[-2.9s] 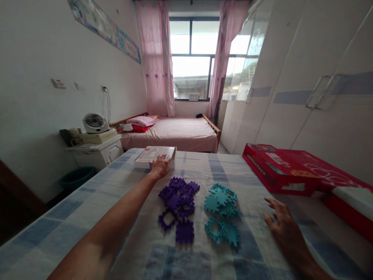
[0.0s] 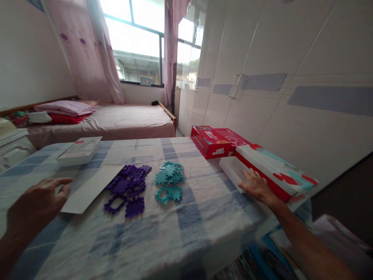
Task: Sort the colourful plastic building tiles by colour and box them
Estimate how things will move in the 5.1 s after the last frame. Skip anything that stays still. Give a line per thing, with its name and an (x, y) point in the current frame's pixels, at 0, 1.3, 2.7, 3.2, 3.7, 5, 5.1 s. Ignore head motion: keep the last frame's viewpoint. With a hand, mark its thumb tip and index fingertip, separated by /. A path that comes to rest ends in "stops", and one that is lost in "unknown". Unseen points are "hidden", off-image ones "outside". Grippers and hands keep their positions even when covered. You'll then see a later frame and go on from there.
bunch of teal tiles: (170, 173) (166, 172) (223, 152) (239, 166) stops
small bunch of teal tiles: (164, 195) (164, 195) (164, 195) (164, 195) (164, 195) (183, 177) (195, 171)
right hand: (240, 180)/(244, 171) (163, 178)/(164, 164) (221, 150)/(225, 142) (238, 157)/(239, 153) (194, 184)/(194, 164) (184, 172)/(185, 168) (196, 164)/(197, 162)

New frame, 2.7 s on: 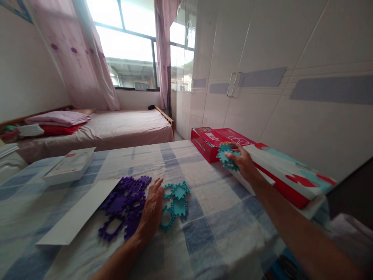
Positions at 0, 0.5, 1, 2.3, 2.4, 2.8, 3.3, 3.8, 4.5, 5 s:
bunch of teal tiles: (228, 156) (246, 169) (248, 171) (248, 171) (248, 171) hidden hidden hidden hidden hidden
small bunch of teal tiles: (171, 204) (171, 204) (171, 204) (187, 188) (199, 180) (251, 167) (248, 170) hidden hidden hidden
teal square tile: (180, 207) (180, 207) (180, 207) (180, 207) (180, 207) (180, 207) (180, 207) (180, 207) (219, 177) hidden
left hand: (160, 188)/(163, 179) (161, 188)/(164, 181) (161, 188)/(164, 181) (161, 188)/(165, 181) (162, 188)/(166, 182) (162, 189)/(166, 182) (162, 188)/(167, 183) (162, 189)/(168, 183) (163, 189)/(168, 183) (176, 202)/(177, 194)
right hand: (226, 154)/(228, 144) (244, 159)/(245, 154) (200, 195)/(197, 172) (187, 181)/(187, 177) (200, 172)/(201, 169) (250, 154)/(251, 155) (246, 157)/(242, 158) (224, 178)/(219, 171) (215, 183)/(214, 171) (193, 178)/(190, 168)

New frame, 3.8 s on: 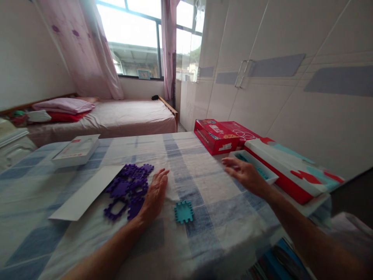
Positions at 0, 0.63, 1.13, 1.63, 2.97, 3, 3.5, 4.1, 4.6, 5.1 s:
white lid with teal print: (89, 191) (89, 191) (89, 191) (76, 196) (172, 170) (172, 170) (252, 158) (252, 167) (248, 164) (248, 164)
teal square tile: (184, 212) (220, 169) hidden hidden hidden hidden hidden hidden hidden hidden
left hand: (164, 177)/(169, 172) (165, 177)/(170, 172) (177, 190)/(178, 183) (178, 193)/(180, 186) (175, 182)/(178, 179) (176, 183)/(179, 180) (176, 185)/(184, 187) (176, 184)/(184, 187) (164, 182)/(174, 174) (81, 152)/(68, 146)
right hand: (226, 170)/(221, 163) (217, 174)/(216, 162) (195, 168)/(192, 159) (85, 208)/(79, 206) (170, 201)/(182, 166) (170, 200)/(183, 166) (250, 170)/(256, 154) (255, 171)/(253, 163) (222, 164)/(221, 154) (200, 173)/(197, 167)

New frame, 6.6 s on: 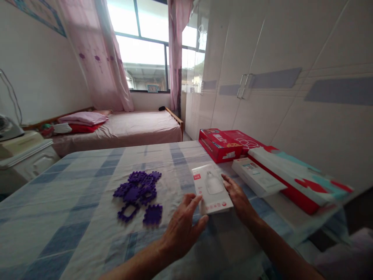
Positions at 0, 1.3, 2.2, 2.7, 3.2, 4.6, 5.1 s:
white box tray: (213, 194) (216, 188) (233, 178) (231, 180) stops
white lid with red logo: (211, 187) (190, 207) (197, 267) stops
bunch of purple tiles: (135, 187) (135, 187) (135, 187) (135, 187) (135, 187) (232, 158) (240, 177)
left hand: (204, 216)/(205, 197) (182, 203)/(187, 201) (205, 228)/(207, 234) (206, 230)/(209, 232) unknown
right hand: (224, 181)/(221, 175) (214, 206)/(214, 201) (239, 193)/(238, 189) (152, 205)/(148, 179) (125, 204)/(124, 191) (229, 155)/(229, 149) (238, 167)/(235, 164)

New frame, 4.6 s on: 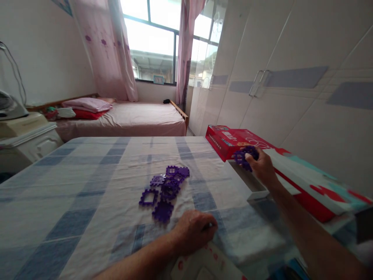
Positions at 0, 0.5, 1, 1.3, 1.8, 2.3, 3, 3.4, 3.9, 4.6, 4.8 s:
bunch of purple tiles: (245, 157) (250, 178) (247, 176) (247, 177) (246, 182) stops
bunch of purple tiles: (170, 188) (170, 188) (170, 188) (170, 188) (170, 188) (169, 185) (166, 190) (165, 192) (168, 197) (166, 194) (166, 192)
right hand: (243, 154)/(243, 147) (249, 167)/(245, 164) (254, 174)/(250, 171) (248, 172)/(244, 164) (191, 188)/(187, 165) (166, 194)/(165, 172) (168, 189)/(164, 169) (164, 200)/(159, 171) (163, 193)/(158, 176) (167, 193)/(158, 179) (168, 192)/(158, 181)

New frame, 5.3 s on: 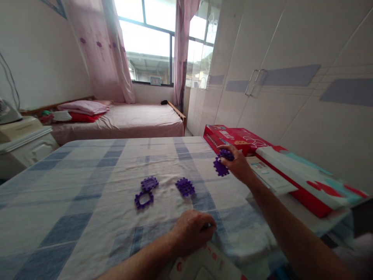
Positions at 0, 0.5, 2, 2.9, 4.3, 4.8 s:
bunch of purple tiles: (223, 162) (245, 174) hidden hidden hidden hidden
small bunch of purple tiles: (147, 192) (147, 192) (155, 184) (143, 193) (247, 177) (245, 177)
left hand: (211, 229)/(215, 233) (212, 229)/(216, 235) (214, 230)/(216, 232) (213, 229)/(221, 215) (212, 229)/(216, 234) (212, 227)/(217, 233)
right hand: (223, 160)/(218, 149) (245, 165)/(241, 158) (163, 177)/(164, 177) (144, 195)/(138, 182) (252, 171)/(247, 169) (247, 171)/(244, 170)

